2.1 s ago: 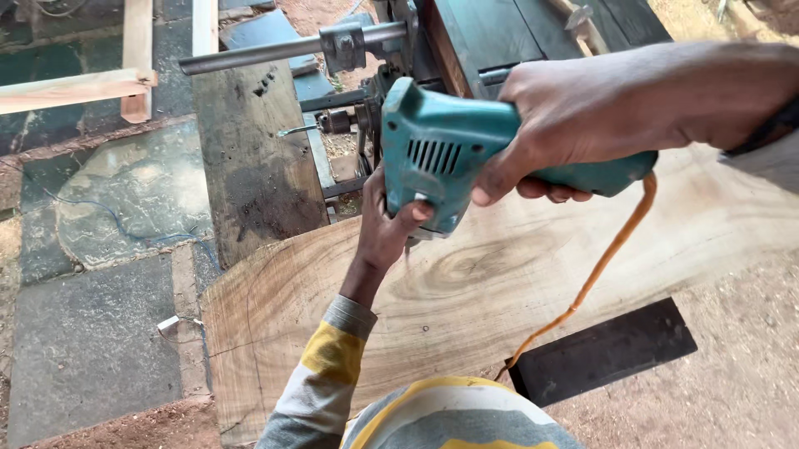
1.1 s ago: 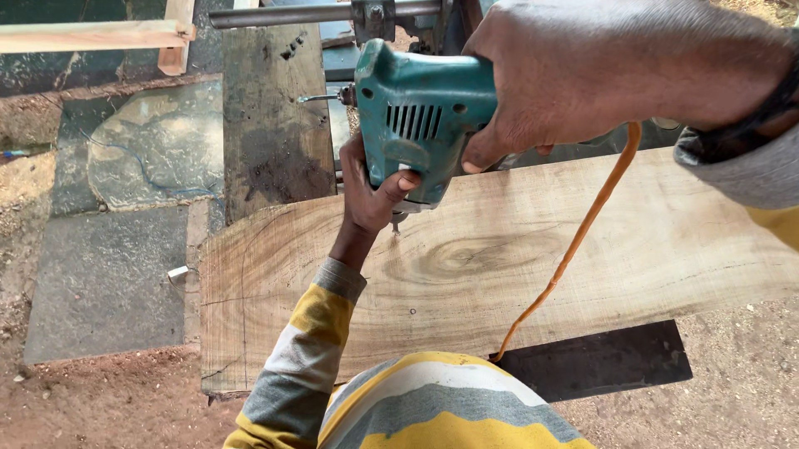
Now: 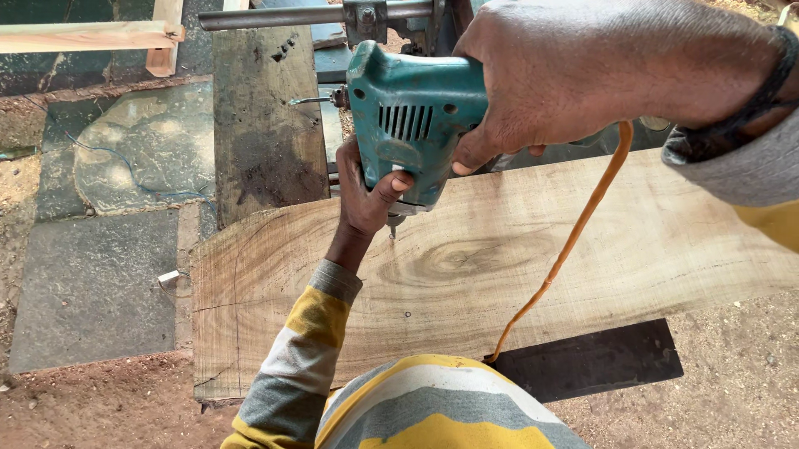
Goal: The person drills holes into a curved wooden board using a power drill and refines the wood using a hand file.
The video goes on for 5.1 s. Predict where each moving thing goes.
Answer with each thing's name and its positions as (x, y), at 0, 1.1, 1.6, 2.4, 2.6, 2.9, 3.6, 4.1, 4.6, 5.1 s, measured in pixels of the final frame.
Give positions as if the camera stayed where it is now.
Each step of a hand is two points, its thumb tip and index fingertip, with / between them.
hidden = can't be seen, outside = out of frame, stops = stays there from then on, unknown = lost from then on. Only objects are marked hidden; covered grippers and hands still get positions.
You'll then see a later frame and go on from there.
teal power drill: (409, 122) (484, 120) (463, 123) (462, 118) (460, 122) (457, 124) (454, 127) (456, 132) (451, 132) (450, 135)
left hand: (407, 182)/(385, 136) (500, 132)/(477, 62) (479, 131)/(464, 85) (481, 144)/(469, 77) (480, 151)/(473, 93) (476, 160)/(465, 101) (477, 160)/(464, 96) (474, 153)/(459, 95) (473, 152)/(464, 103) (468, 157)/(459, 103)
right hand: (463, 168)/(476, 131) (567, 134)/(534, 86) (541, 117)/(516, 50) (523, 147)/(482, 67) (527, 143)/(475, 60) (519, 150)/(476, 70) (511, 160)/(475, 86) (530, 144)/(508, 78) (523, 151)/(501, 78) (526, 144)/(500, 74)

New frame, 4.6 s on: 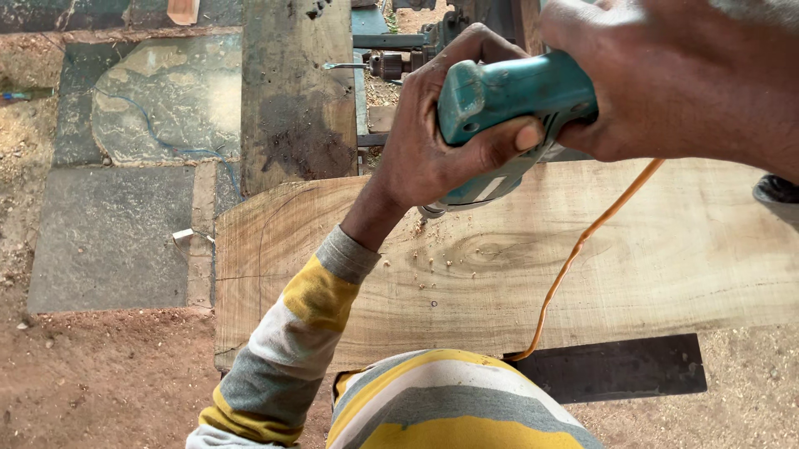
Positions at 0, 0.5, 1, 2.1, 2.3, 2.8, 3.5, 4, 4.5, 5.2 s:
teal power drill: (499, 118) (498, 123) (495, 123) (495, 120) (493, 120) (493, 120) (490, 121) (492, 124) (502, 129) (630, 273)
left hand: (534, 149)/(523, 88) (526, 153)/(516, 87) (525, 155)/(518, 87) (523, 152)/(514, 88) (522, 154)/(513, 89) (521, 157)/(514, 86) (518, 159)/(514, 88) (518, 162)/(518, 89) (482, 210)/(482, 111) (613, 287)/(565, 257)
right hand: (574, 145)/(561, 60) (579, 137)/(562, 55) (579, 140)/(559, 46) (576, 143)/(555, 50) (574, 141)/(558, 52) (579, 144)/(560, 51) (577, 144)/(556, 57) (581, 150)/(565, 68) (588, 131)/(586, 50) (638, 309)/(653, 293)

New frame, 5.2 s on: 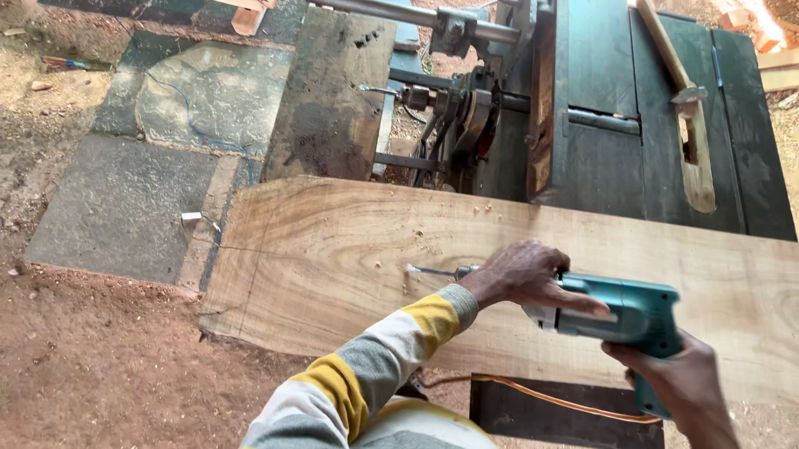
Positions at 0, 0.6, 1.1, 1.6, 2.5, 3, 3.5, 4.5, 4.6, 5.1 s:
teal power drill: (605, 312) (569, 301) (607, 273) hidden hidden hidden hidden hidden hidden hidden
left hand: (586, 319)/(546, 290) (405, 281)/(404, 275) (324, 315)/(332, 309) (182, 314)/(190, 311) (13, 206)/(56, 205) outside outside outside outside outside
right hand: (613, 353)/(631, 342) (592, 337)/(634, 319) (478, 259)/(481, 246) (445, 198)/(447, 194) (120, 179)/(124, 189) (95, 107)/(102, 121) outside outside outside outside

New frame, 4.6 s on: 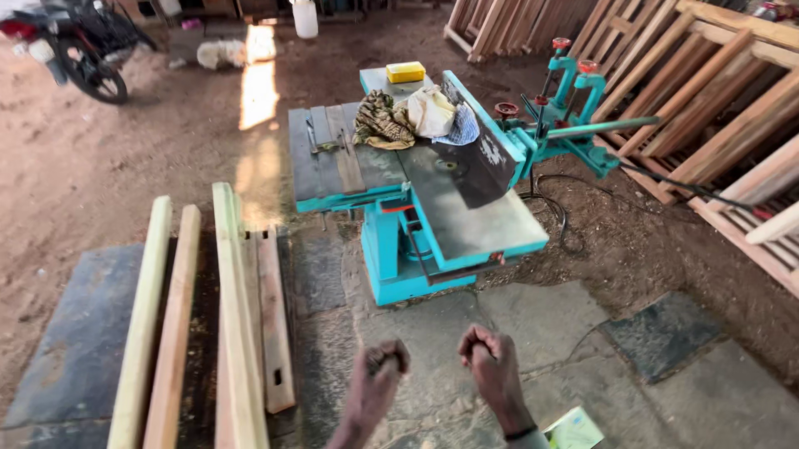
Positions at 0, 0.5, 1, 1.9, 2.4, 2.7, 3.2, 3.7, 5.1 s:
hand file with blue handle: hidden hidden (349, 162) (332, 153) (279, 167) (234, 233) outside outside hidden
white rag: (431, 114) (431, 114) (362, 184) (350, 181) (350, 181) hidden hidden hidden hidden
left hand: (396, 363)/(405, 371) (356, 229)/(361, 237) (337, 220)/(315, 194) (295, 173)/(300, 172) (244, 165)/(236, 162) (203, 243)/(196, 247) outside outside unknown
right hand: (477, 346)/(465, 354) (430, 234)/(419, 232) (381, 177)/(376, 163) (334, 146)/(335, 152) (290, 158)/(287, 168) (244, 219)/(237, 226) (314, 438)/outside outside unknown

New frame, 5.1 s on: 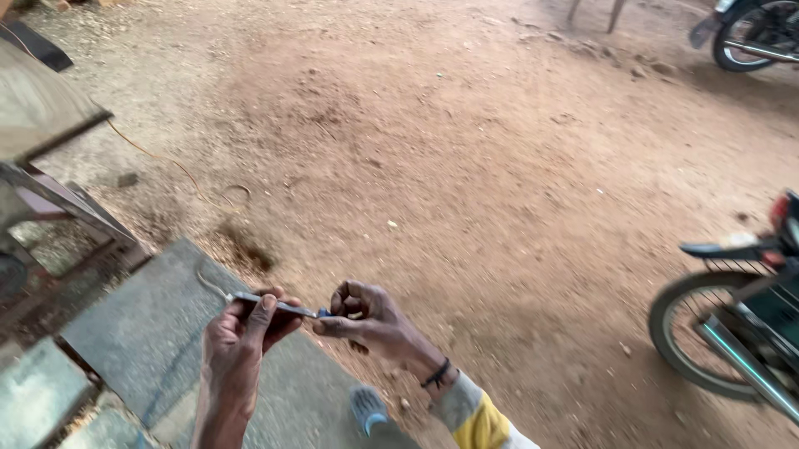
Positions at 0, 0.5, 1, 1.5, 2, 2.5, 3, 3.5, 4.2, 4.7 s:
hand file with blue handle: (306, 312) (271, 163) (271, 81) (287, 42) (337, 36) (316, 62) (287, 64) (306, 58) (274, 94) (361, 84)
left hand: (270, 301)/(282, 296) (236, 150)/(246, 153) (215, 63)/(217, 64) (205, 31)/(204, 31) (205, 3)/outside (200, 26)/(215, 17) (233, 45)/(241, 36) (280, 77)/(290, 71) (129, 53)/(128, 46) (243, 32)/(246, 24)
right hand: (318, 326)/(335, 317) (282, 164)/(289, 166) (280, 86)/(286, 90) (294, 46)/(299, 50) (335, 39)/(341, 44) (310, 62)/(318, 70) (278, 66)/(293, 72) (297, 59)/(307, 67) (268, 94)/(279, 100) (353, 89)/(356, 95)

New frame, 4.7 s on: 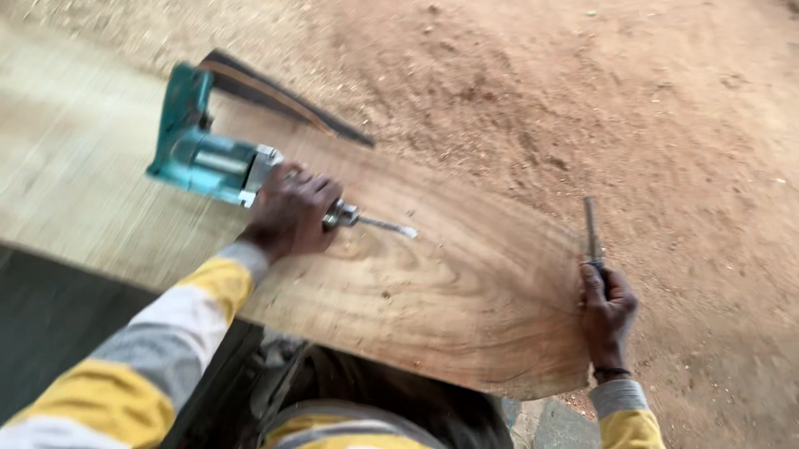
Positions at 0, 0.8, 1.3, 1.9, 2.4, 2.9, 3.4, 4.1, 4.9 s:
teal power drill: (225, 168) (311, 155) (332, 186) (350, 217) (352, 202) (354, 203) (343, 256) (336, 251) (380, 226)
hand file with blue handle: (594, 247) (609, 212) (599, 206) (596, 206) (586, 201) (561, 230) (543, 241) (539, 240) (558, 240)
left hand: (334, 222)/(333, 199) (402, 219)/(375, 204) (426, 278)/(394, 245) (476, 281)/(443, 248) (477, 250)/(438, 240) (493, 247)/(446, 229) (473, 241)/(440, 247) (477, 240)/(443, 240) (468, 255)/(439, 230)
right hand: (588, 268)/(585, 268) (600, 228)/(616, 219) (589, 222)/(603, 212) (587, 222)/(600, 214) (579, 216)/(590, 208) (564, 252)/(570, 230) (545, 261)/(551, 238) (540, 261)/(549, 241) (563, 260)/(568, 240)

